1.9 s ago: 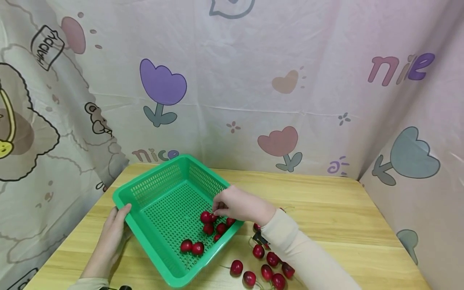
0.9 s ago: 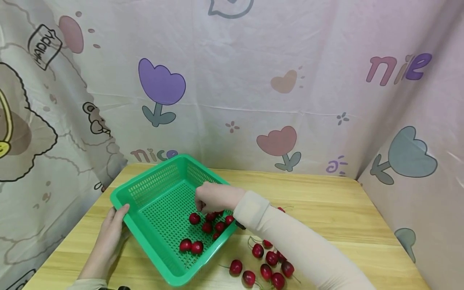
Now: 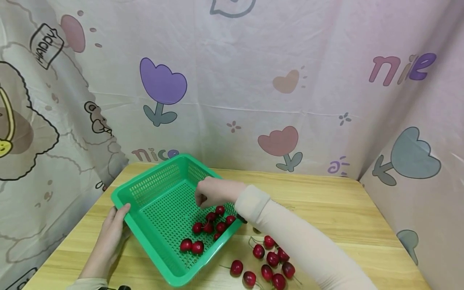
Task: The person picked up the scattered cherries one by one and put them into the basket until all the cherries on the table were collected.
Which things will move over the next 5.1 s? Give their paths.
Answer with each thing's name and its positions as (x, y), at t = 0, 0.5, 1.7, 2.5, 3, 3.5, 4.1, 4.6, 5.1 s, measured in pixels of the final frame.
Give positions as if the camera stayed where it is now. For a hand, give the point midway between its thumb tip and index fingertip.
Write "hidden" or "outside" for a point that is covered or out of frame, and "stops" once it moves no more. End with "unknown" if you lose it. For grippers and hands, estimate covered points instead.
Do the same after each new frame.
red cherry: (258, 226) (258, 226) (258, 226) (258, 226) (258, 227) (261, 226) (264, 218) (266, 207) (267, 196)
right hand: (194, 210) (215, 200) (257, 212) (261, 225) (261, 224) (261, 222) (263, 214) (265, 203) (266, 192)

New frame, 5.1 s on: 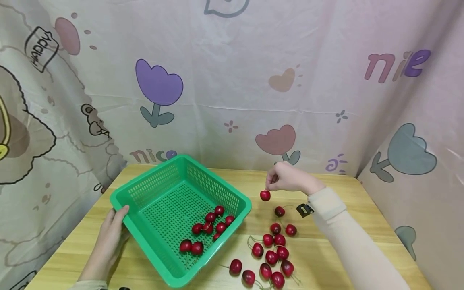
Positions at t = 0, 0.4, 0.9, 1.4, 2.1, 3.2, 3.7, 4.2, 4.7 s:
red cherry: (265, 195) (262, 189) (253, 183) (240, 184) (218, 194) (210, 203) (206, 205) stops
right hand: (265, 191) (262, 184) (252, 178) (239, 179) (214, 190) (204, 203) (208, 198) (228, 191) (251, 191)

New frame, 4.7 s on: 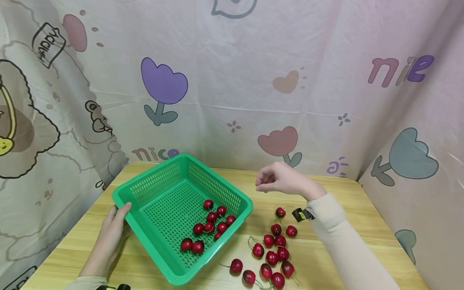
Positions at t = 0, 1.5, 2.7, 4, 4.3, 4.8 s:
pair of red cherries: (263, 246) (263, 246) (265, 245) (265, 237) (262, 232) (263, 224)
right hand: (253, 191) (246, 242) (248, 244) (256, 231) (256, 228) (257, 220)

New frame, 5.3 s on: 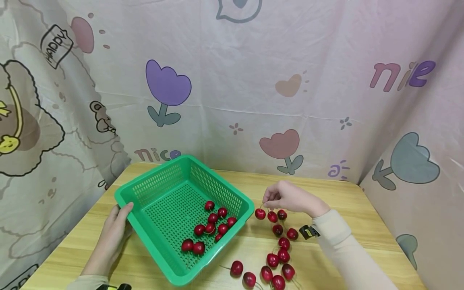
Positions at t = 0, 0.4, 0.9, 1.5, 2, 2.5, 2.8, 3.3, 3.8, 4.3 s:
pair of red cherries: (266, 215) (264, 205) (258, 196) (243, 192) (226, 197) (210, 208) (204, 214) (197, 217) (195, 226) (195, 226)
right hand: (261, 209) (259, 198) (252, 188) (237, 184) (219, 189) (201, 202) (194, 208) (187, 211) (191, 207) (204, 206)

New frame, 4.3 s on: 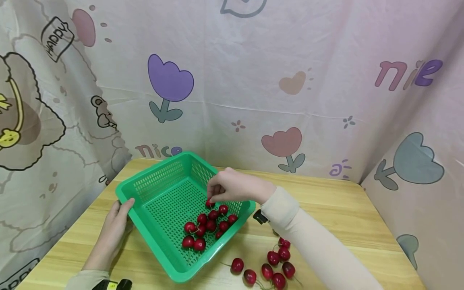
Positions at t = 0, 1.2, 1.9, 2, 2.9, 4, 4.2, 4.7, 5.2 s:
right hand: (205, 204) (223, 243) (216, 289) outside (224, 282) (228, 257) (228, 256) (229, 260) (234, 259)

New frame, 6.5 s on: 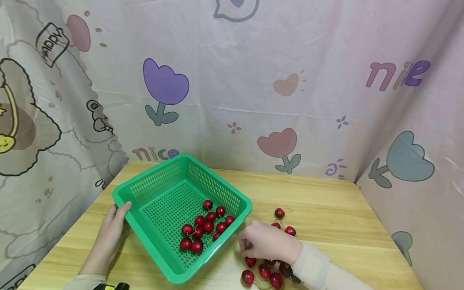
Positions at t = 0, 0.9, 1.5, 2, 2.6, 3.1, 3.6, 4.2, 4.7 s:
red cherry: (251, 261) (258, 240) (265, 213) (260, 198) (241, 184) (223, 181) (205, 191) (199, 201) (187, 207)
right hand: (239, 257) (253, 240) (263, 214) (259, 198) (238, 185) (219, 180) (198, 189) (190, 199) (189, 202)

